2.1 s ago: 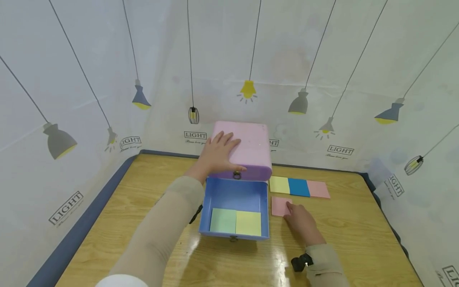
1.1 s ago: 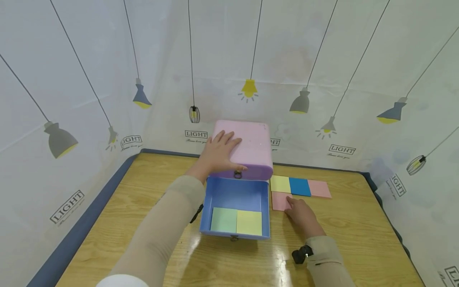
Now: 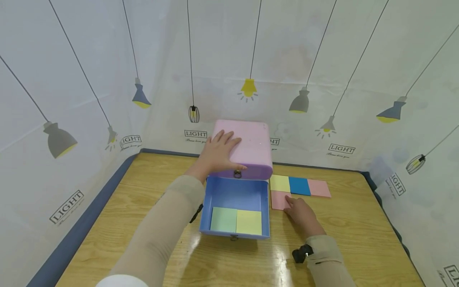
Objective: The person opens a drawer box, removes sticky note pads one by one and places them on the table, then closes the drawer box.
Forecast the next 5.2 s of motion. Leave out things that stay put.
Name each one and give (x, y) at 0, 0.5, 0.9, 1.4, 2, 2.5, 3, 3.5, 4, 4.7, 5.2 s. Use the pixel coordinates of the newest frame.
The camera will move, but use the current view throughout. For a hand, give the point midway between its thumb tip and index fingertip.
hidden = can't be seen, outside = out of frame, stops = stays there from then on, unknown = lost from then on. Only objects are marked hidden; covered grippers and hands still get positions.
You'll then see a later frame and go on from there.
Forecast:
green sticky note pad: (224, 219) (224, 219) (224, 219) (224, 219) (224, 219) (224, 219) (224, 219) (224, 219) (223, 222) (230, 215) (247, 206)
right hand: (284, 200) (283, 200) (283, 197) (273, 195) (256, 199) (237, 211) (230, 215) (229, 215) (229, 219) (234, 213) (249, 203)

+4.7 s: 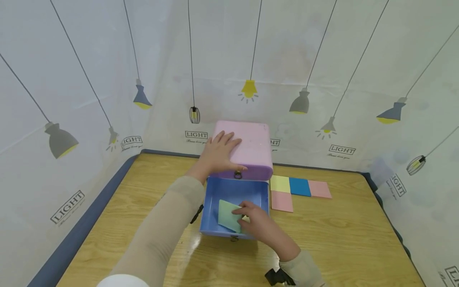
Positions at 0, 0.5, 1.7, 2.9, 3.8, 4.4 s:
green sticky note pad: (230, 216) (248, 207) (282, 211) (304, 225) (306, 216) (303, 209)
right hand: (234, 214) (249, 203) (286, 205) (300, 221) (305, 216) (303, 210)

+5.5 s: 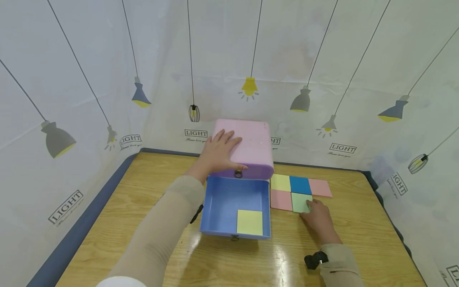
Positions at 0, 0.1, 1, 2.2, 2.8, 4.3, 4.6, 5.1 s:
right hand: (302, 204) (302, 204) (281, 199) (270, 199) (272, 200) (252, 212) (250, 215) (248, 217)

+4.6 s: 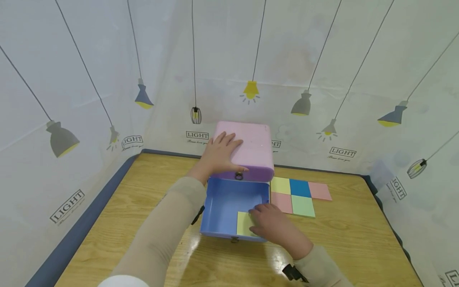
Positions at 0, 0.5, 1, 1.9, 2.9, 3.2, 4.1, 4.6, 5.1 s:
yellow sticky note pad: (247, 224) (247, 224) (248, 225) (252, 219) (301, 219) (308, 224) (329, 236) (330, 234) (328, 223)
right hand: (250, 217) (248, 219) (251, 222) (258, 217) (303, 212) (309, 215) (327, 228) (325, 229) (326, 222)

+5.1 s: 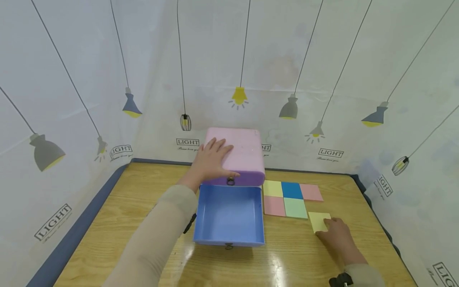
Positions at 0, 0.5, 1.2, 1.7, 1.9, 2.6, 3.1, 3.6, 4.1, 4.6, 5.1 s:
yellow sticky note pad: (321, 223) (318, 217) (316, 211) stops
right hand: (318, 222) (315, 216) (313, 211) (313, 210) (312, 210) (313, 210) (312, 209) (304, 208) (290, 207) (279, 206) (261, 216)

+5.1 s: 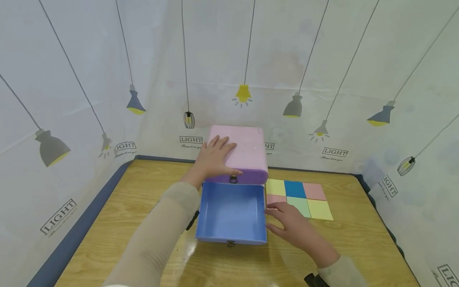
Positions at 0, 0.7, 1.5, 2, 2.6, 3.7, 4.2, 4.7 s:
blue plastic drawer: (232, 214) (231, 214) (231, 207) (232, 202) (234, 198) (233, 192) stops
right hand: (263, 215) (258, 235) (255, 225) (252, 209) (258, 202) (260, 181) (260, 179) (262, 183)

